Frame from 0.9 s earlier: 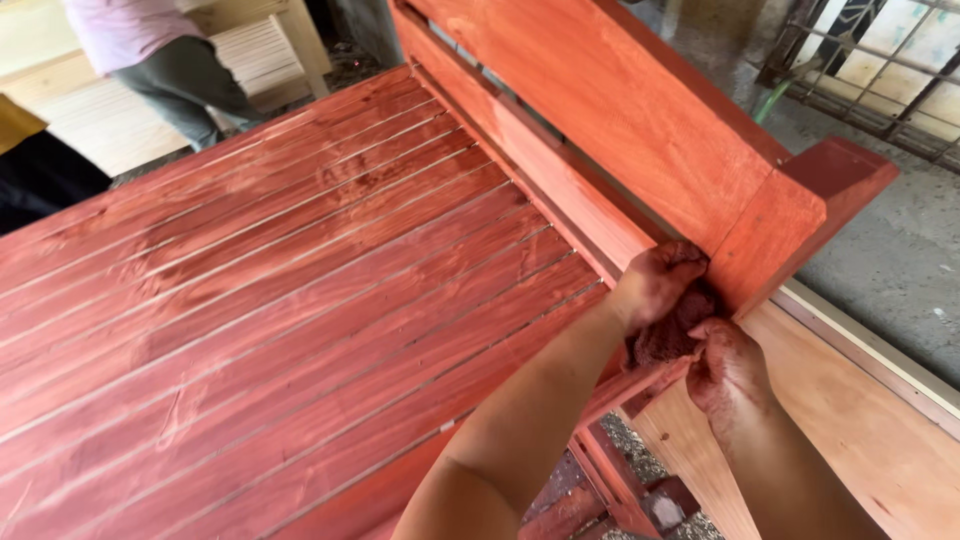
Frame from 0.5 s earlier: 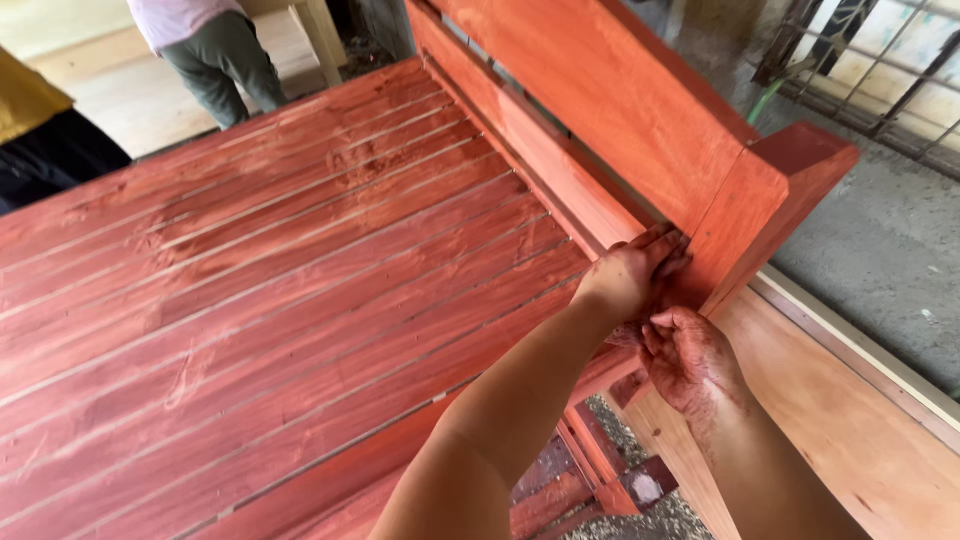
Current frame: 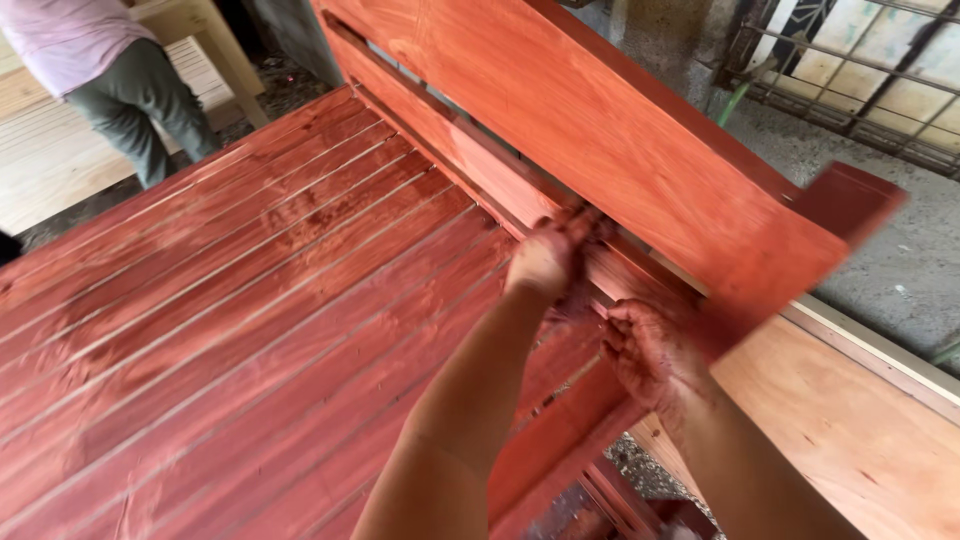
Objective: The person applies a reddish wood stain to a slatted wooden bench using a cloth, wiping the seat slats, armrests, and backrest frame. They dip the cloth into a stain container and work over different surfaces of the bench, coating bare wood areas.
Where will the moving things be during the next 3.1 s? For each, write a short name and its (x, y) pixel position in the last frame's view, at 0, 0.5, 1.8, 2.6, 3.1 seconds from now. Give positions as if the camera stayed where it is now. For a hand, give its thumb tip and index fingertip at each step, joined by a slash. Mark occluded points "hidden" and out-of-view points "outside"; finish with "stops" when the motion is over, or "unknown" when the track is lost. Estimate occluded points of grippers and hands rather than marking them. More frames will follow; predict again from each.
dark red stain-soaked cloth: (576, 270) (452, 141) (592, 282) (432, 131) (537, 243)
left hand: (574, 249)/(599, 204) (456, 128)/(431, 118) (655, 281)/(611, 230) (429, 125)/(417, 124) (554, 221)/(523, 217)
right hand: (612, 309)/(620, 313) (573, 297)/(574, 301) (653, 286)/(620, 265) (636, 322)/(612, 329) (646, 343)/(648, 356)

